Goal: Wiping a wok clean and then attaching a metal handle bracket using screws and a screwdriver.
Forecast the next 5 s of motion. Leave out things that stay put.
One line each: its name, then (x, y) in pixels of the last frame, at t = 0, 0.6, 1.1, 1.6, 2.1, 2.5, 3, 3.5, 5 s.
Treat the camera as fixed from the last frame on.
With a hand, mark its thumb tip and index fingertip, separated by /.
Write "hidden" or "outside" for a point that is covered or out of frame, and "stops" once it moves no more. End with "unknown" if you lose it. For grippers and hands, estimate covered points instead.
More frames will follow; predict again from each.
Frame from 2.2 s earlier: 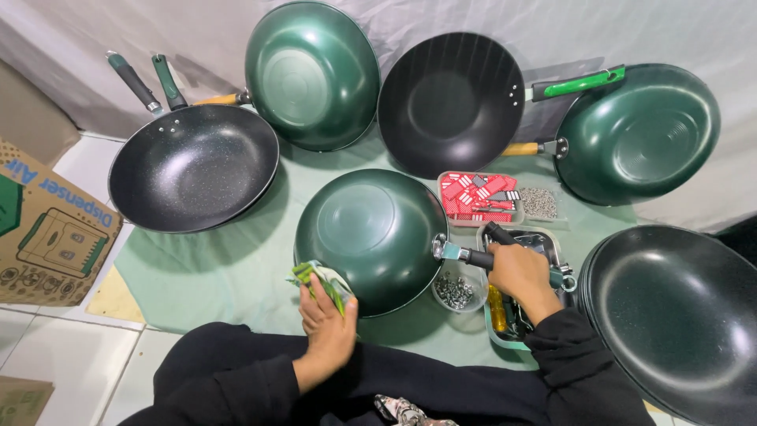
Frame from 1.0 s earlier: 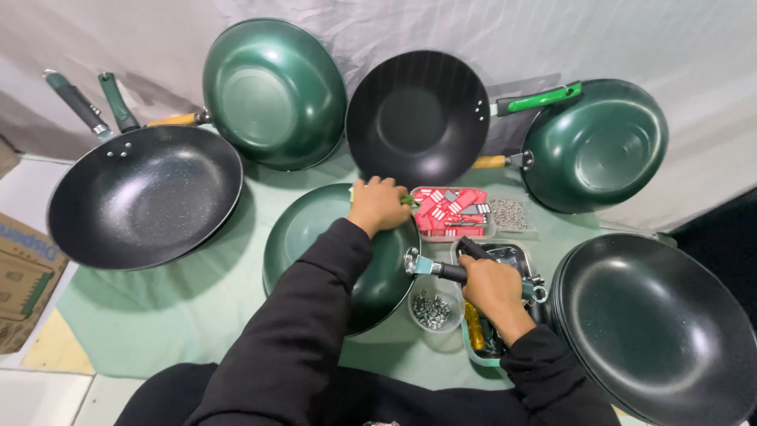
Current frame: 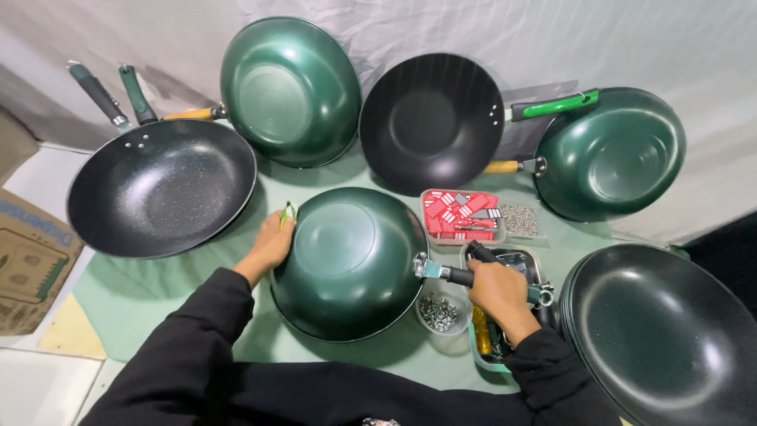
green patterned cloth: (286, 215) (285, 289) (349, 284) (383, 221) (317, 216) (331, 258) (394, 238) (387, 196) (366, 274)
left hand: (290, 216)/(284, 213) (310, 298)/(274, 281) (370, 326)/(365, 284) (405, 248)/(403, 216) (339, 230)/(327, 205) (358, 289)/(349, 248) (413, 268)/(421, 240) (404, 201)/(396, 194) (382, 315)/(390, 272)

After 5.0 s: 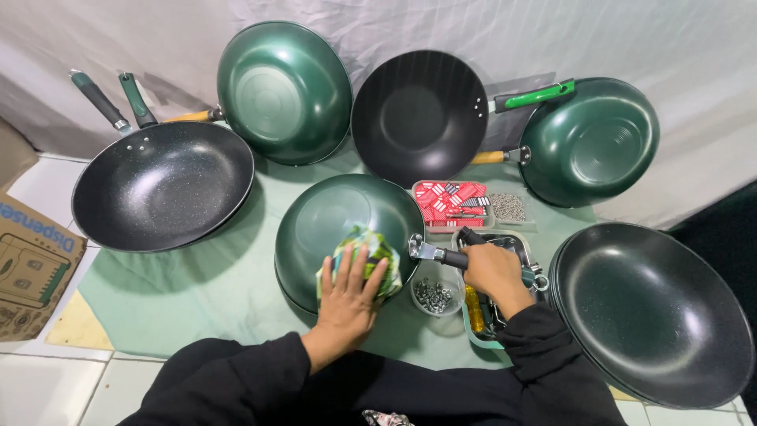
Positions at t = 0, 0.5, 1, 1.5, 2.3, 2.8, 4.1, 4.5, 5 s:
green wok with gray and teal handle: (349, 245) (348, 243) (343, 240) (335, 240) (331, 244) (330, 240) (327, 235) stops
green patterned cloth: (361, 263) (403, 233) (397, 231) (388, 224) (387, 234) (382, 227) (505, 223) (511, 225) (501, 230)
left hand: (378, 302)/(383, 259) (415, 254)/(432, 230) (421, 246)/(426, 236) (413, 235)/(419, 226) (402, 245)/(415, 226) (399, 243)/(413, 221) (527, 254)/(549, 228) (529, 241)/(534, 218) (517, 256)/(533, 234)
right hand: (476, 270)/(467, 265) (473, 263)/(464, 255) (472, 264)/(469, 243) (494, 262)/(544, 221) (513, 239)/(527, 229) (512, 233)/(525, 225) (569, 248)/(533, 234) (579, 246)/(531, 247) (567, 248)/(522, 233)

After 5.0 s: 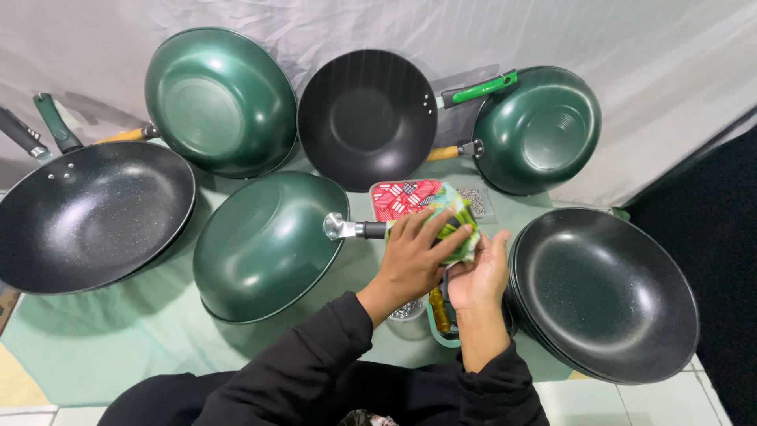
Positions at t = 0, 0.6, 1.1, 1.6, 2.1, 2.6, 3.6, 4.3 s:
green patterned cloth: (442, 225) (380, 220) (450, 223) (383, 220) (403, 224) (452, 225) (420, 223) (408, 225)
left hand: (460, 250)/(473, 226) (401, 242)/(393, 211) (481, 249)/(488, 218) (399, 236)/(400, 211) (425, 251)/(428, 222) (469, 243)/(481, 222) (437, 236)/(449, 221) (424, 242)/(427, 220)
right hand: (513, 235)/(470, 225) (485, 230)/(470, 219) (498, 234)/(487, 227) (500, 230)/(481, 218) (500, 231)/(480, 219) (505, 232)/(489, 222) (503, 231)/(483, 219) (506, 229)/(484, 217)

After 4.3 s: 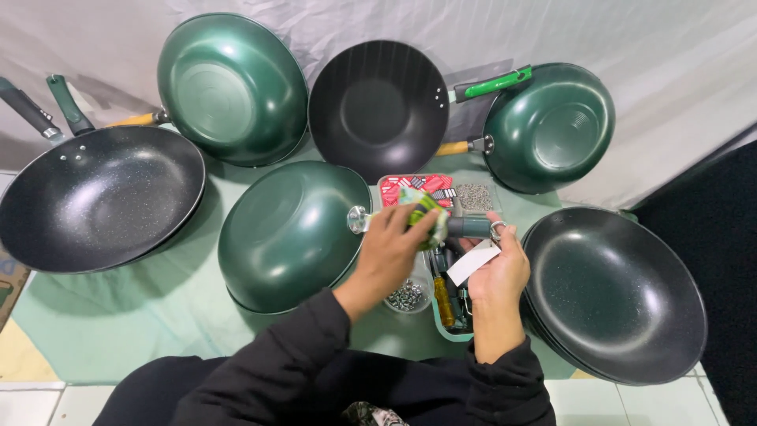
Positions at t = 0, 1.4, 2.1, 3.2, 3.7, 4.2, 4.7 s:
green wok with gray and teal handle: (295, 238) (293, 236) (296, 243) (296, 243) (302, 245) (302, 248) (313, 247)
green patterned cloth: (420, 217) (355, 214) (360, 229) (358, 207) (328, 170) (249, 212) (254, 289)
left hand: (435, 234)/(439, 212) (362, 225)/(363, 217) (363, 247)/(365, 242) (370, 216)/(370, 206) (328, 158)/(329, 160) (246, 194)/(246, 200) (259, 291)/(228, 275)
right hand: (516, 224)/(494, 212) (519, 226)/(499, 215) (523, 225)/(501, 215) (502, 220)/(499, 219) (505, 223)/(502, 222) (509, 221)/(509, 224) (512, 222)/(514, 222)

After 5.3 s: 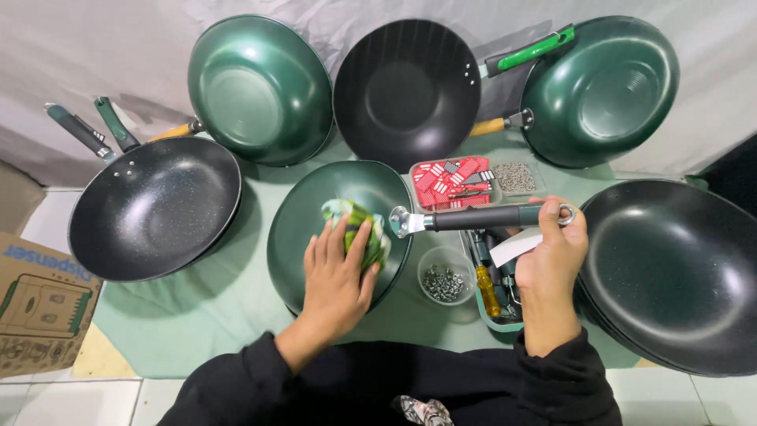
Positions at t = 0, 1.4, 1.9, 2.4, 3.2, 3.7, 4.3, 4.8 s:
green patterned cloth: (357, 232) (304, 245) (364, 200) (352, 166) (270, 247) (295, 281) (380, 211) (398, 224)
left hand: (378, 266)/(369, 222) (331, 267)/(307, 231) (387, 232)/(382, 193) (363, 165)/(359, 157) (272, 230)/(257, 234) (325, 302)/(296, 263) (401, 243)/(398, 201) (405, 236)/(414, 231)

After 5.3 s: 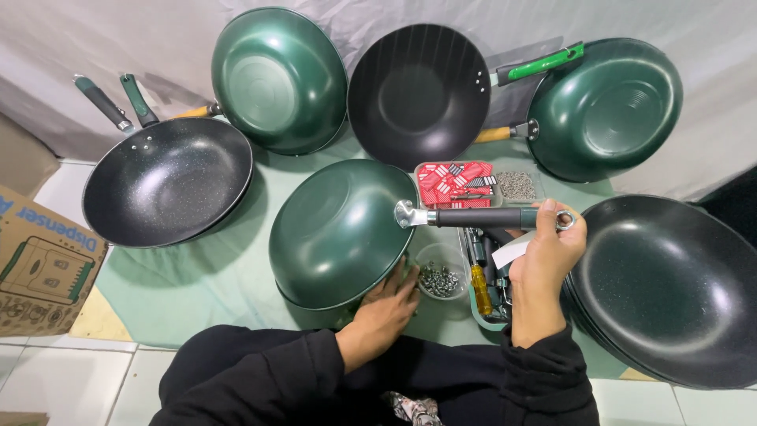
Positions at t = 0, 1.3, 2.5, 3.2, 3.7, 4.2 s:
green wok with gray and teal handle: (343, 233) (336, 206) (354, 209) (320, 226) (209, 213) (113, 197)
green patterned cloth: (352, 312) (374, 309) stops
left hand: (409, 305)/(416, 281) (286, 258)/(296, 202) (261, 230)/(263, 221) (292, 343)/(253, 321) (189, 329)/(150, 309) (95, 294)/(61, 283)
right hand: (550, 204)/(554, 204) (575, 198)/(564, 153) (430, 221)/(434, 216) (413, 222)/(413, 196) (315, 187)/(320, 174) (220, 160)/(224, 154)

